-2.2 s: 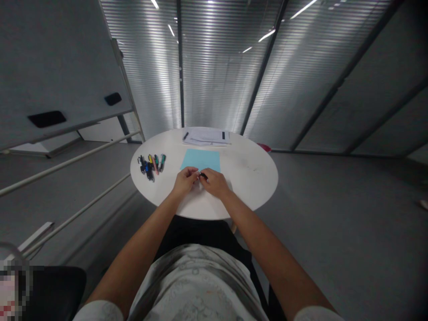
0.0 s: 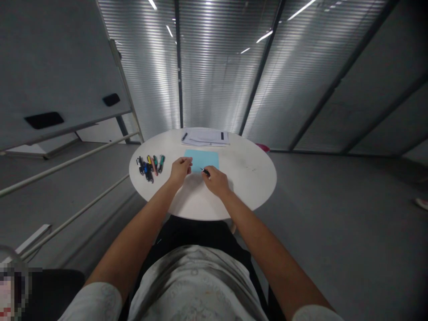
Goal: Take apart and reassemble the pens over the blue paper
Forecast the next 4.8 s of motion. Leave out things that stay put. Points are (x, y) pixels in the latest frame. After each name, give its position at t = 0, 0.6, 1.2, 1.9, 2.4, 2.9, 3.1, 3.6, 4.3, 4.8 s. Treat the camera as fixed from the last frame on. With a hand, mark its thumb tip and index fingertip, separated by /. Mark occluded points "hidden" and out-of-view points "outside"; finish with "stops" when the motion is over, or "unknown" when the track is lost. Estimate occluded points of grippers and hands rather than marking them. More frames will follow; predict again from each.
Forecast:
left hand: (192, 158)/(190, 162) (197, 167)/(195, 165) (200, 169)/(200, 169) (202, 171)/(200, 170) (202, 170)/(201, 170) (203, 170)/(201, 171) (204, 171)/(202, 172) (203, 170)/(200, 174) (201, 168)/(199, 169) (198, 166)/(196, 167)

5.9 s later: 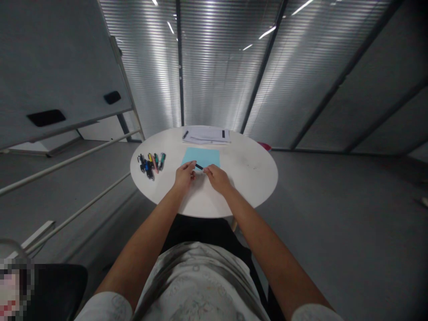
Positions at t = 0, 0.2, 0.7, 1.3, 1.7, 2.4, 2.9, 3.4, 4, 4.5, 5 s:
white pen with black grip: (203, 169) (203, 169) (201, 168) (200, 169) (201, 168) (202, 163) (205, 160) (215, 162) (222, 161) (226, 167) (224, 164)
left hand: (197, 162)/(196, 163) (197, 162)/(196, 163) (194, 162)/(194, 161) (192, 161)/(191, 161) (193, 162)/(191, 163) (189, 159)/(191, 158) (188, 163)/(192, 163) (191, 163)/(196, 167) (183, 173)/(183, 170) (189, 178)/(194, 174) unknown
right hand: (205, 170)/(205, 173) (204, 171)/(205, 170) (204, 170)/(206, 172) (203, 173)/(205, 171) (207, 168)/(207, 174) (211, 164)/(212, 165) (215, 162)/(217, 162) (228, 156)/(226, 160) (233, 151)/(228, 156) (237, 158)/(234, 162) (233, 156)/(223, 157)

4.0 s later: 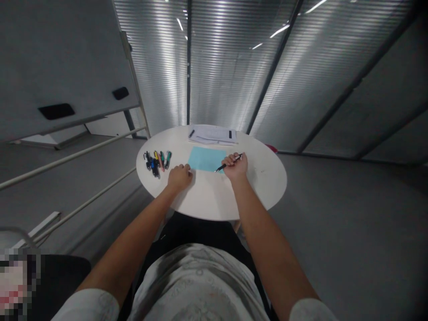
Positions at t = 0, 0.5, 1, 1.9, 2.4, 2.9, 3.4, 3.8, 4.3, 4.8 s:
white pen with black grip: (229, 162) (233, 169) (231, 166) (222, 166) (226, 163) (226, 163) (229, 161) (231, 159) (239, 170) (238, 168)
left hand: (189, 173)/(188, 170) (195, 178)/(200, 174) unknown
right hand: (242, 153)/(237, 157) (246, 160)/(243, 164) (241, 157)/(231, 158) (212, 160)/(214, 168) (219, 158)/(218, 169) (218, 159)/(219, 170) unknown

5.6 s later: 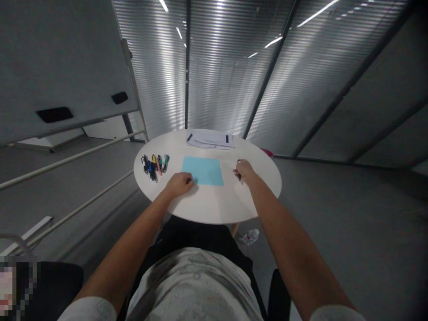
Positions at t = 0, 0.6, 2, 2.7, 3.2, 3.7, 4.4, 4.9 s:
white pen with black grip: (238, 169) (257, 168) (262, 174) stops
left hand: (192, 182)/(191, 184) (192, 183)/(191, 184) (188, 176)/(186, 178) (163, 166)/(157, 161) (164, 170)/(160, 161) (167, 172)/(165, 165) (168, 171)/(167, 168) (169, 171)/(166, 171)
right hand: (236, 163)/(241, 159) (256, 172)/(254, 171) (228, 172)/(226, 172) (221, 176)/(221, 175) stops

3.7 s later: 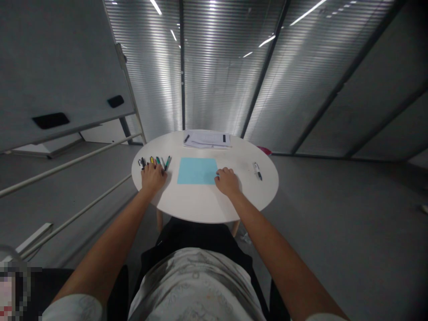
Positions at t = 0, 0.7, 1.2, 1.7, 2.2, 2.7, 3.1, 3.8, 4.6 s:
green and black pen: (168, 164) (169, 165) (169, 165) (175, 165) (203, 161) (205, 170) stops
left hand: (164, 173)/(162, 166) (165, 173)/(164, 169) (166, 172)/(163, 172) (164, 168)/(164, 168) (190, 163)/(188, 163) (192, 170)/(191, 169) (190, 168)/(190, 172) stops
right hand: (218, 177)/(218, 174) (218, 177)/(218, 174) (218, 177)/(218, 175) (219, 177)/(218, 175) (222, 160)/(216, 166) (217, 167)/(217, 168) stops

